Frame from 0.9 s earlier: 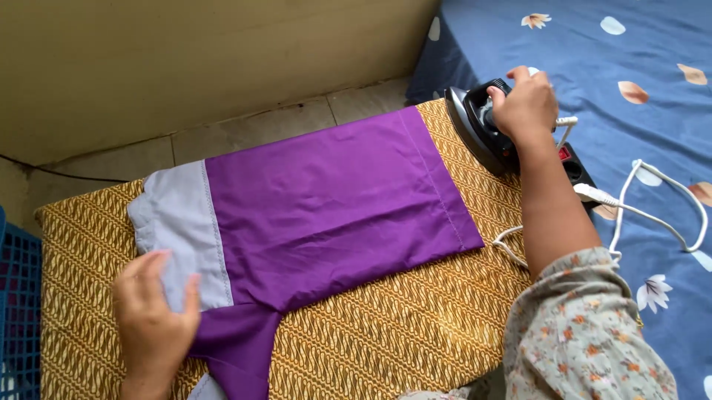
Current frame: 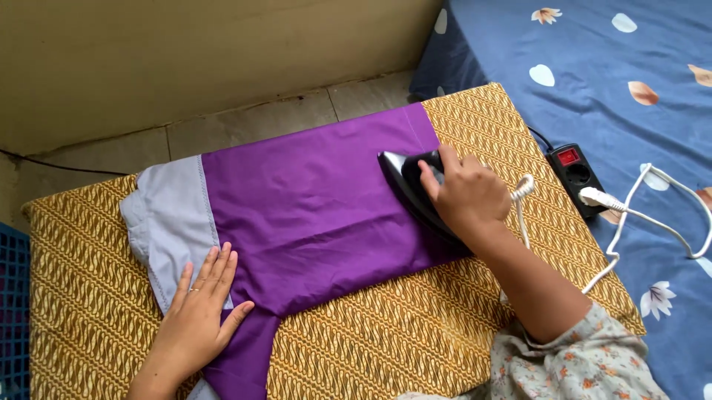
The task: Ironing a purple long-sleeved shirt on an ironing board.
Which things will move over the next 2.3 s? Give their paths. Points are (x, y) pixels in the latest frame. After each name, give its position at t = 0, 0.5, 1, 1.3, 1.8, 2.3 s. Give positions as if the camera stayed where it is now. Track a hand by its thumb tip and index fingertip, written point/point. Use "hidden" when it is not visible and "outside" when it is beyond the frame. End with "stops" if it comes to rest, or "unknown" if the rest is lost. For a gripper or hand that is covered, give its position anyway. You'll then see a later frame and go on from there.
black clothes iron: (426, 194) (423, 141) (446, 194) (450, 194) (438, 134) (440, 192)
right hand: (422, 167)/(444, 150) (419, 106)/(443, 101) (444, 160)/(468, 158) (450, 160)/(476, 157) (435, 98)/(462, 100) (438, 166)/(463, 157)

